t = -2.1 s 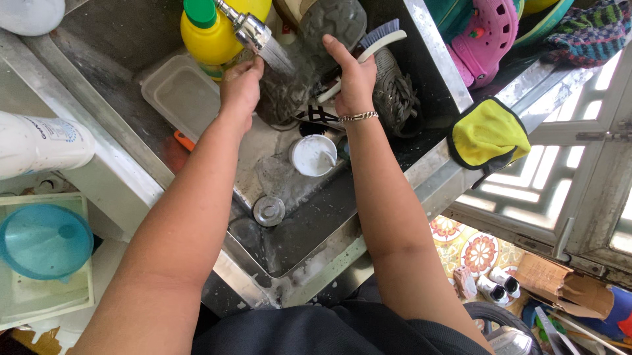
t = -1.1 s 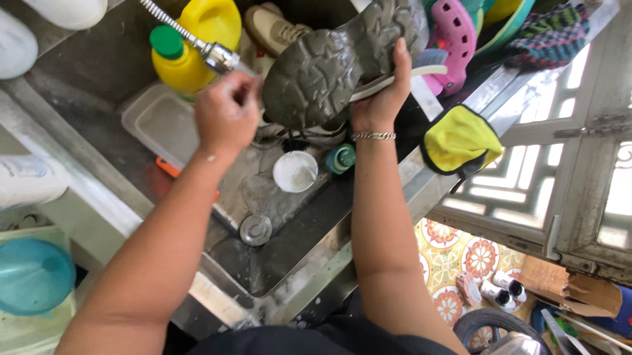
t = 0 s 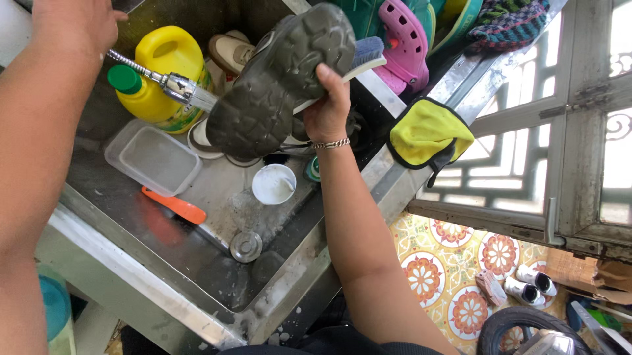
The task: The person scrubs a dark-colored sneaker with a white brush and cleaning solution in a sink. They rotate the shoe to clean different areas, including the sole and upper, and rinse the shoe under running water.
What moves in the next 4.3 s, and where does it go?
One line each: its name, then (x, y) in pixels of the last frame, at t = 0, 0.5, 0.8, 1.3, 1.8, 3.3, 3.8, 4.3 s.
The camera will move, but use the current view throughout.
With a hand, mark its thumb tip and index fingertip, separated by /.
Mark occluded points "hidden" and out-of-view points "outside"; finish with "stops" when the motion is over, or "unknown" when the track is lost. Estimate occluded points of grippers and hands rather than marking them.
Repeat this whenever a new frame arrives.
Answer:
dark gray chunky sneaker: (279, 84) (275, 98) (247, 169) (171, 293) (199, 318) outside outside (234, 351)
white scrub brush with blue-gray bristles: (363, 59) (356, 44) (296, 78) (271, 175) (271, 182) (297, 258) (287, 323) (268, 335)
left hand: (124, 15)/(91, 13) (157, 18)/(147, 33) (229, 193)/(206, 174) (150, 292)/(141, 260) (158, 277)/(179, 264) outside outside/(245, 342) (273, 345)/(249, 320)
right hand: (326, 71)/(316, 49) (335, 99)/(305, 63) (302, 130)/(270, 112) (283, 192)/(284, 172) (287, 191)/(287, 187) (310, 277)/(308, 241) (302, 337)/(295, 307) (292, 338)/(274, 320)

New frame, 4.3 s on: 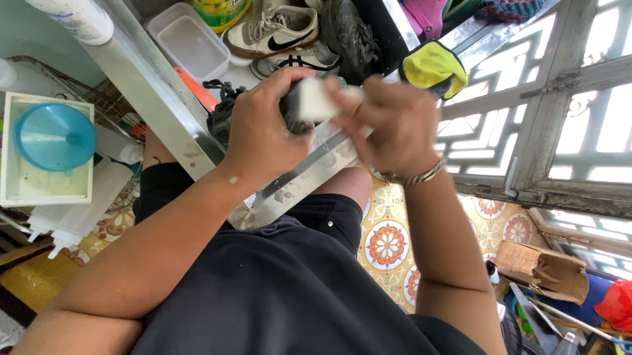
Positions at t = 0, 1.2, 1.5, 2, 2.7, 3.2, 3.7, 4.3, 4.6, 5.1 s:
dark gray chunky sneaker: (288, 108) (253, 93) (251, 94) (244, 96) (258, 102) (256, 99) (225, 111) (267, 128) (291, 127) (294, 127)
white scrub brush with blue-gray bristles: (318, 101) (265, 104) (263, 112) (261, 119) (285, 116) (274, 122) (328, 120) (356, 96) (368, 99) (360, 89)
left hand: (315, 121)/(312, 73) (251, 76)/(253, 49) (238, 40)/(232, 57) (257, 68)/(228, 59) (259, 67)/(242, 46) (252, 57)/(245, 36) (156, 83)/(148, 63) (186, 163)/(189, 125) (229, 162)/(228, 125) (306, 149)/(316, 79)
right hand: (333, 115)/(330, 80) (281, 121)/(288, 90) (276, 133)/(281, 103) (272, 143)/(278, 112) (282, 141)/(286, 116) (278, 143)/(284, 119) (319, 134)/(325, 121) (344, 125)/(323, 123) (336, 126)/(335, 98) (351, 120)/(361, 83)

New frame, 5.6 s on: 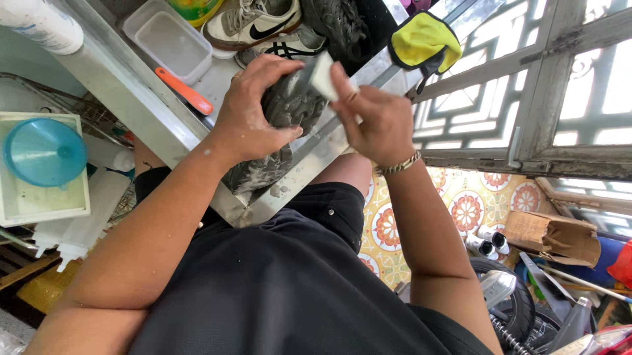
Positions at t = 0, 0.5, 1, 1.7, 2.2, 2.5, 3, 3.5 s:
dark gray chunky sneaker: (281, 120) (281, 124) (284, 126) (263, 151) (262, 152) (279, 120) (237, 144) (234, 147)
white scrub brush with blue-gray bristles: (322, 77) (304, 88) (287, 109) (309, 104) (287, 131) (359, 87) (327, 109) (292, 98)
left hand: (300, 127)/(305, 69) (307, 124)/(308, 65) (304, 120)/(311, 60) (292, 138)/(298, 80) (289, 141)/(293, 83) (289, 149)/(293, 46) (208, 193)/(225, 156) (198, 205)/(194, 210)
right hand: (323, 110)/(320, 74) (320, 113)/(314, 80) (315, 119)/(311, 83) (312, 129)/(313, 100) (302, 146)/(301, 118) (350, 104)/(363, 83) (324, 130)/(329, 113) (288, 115)/(289, 122)

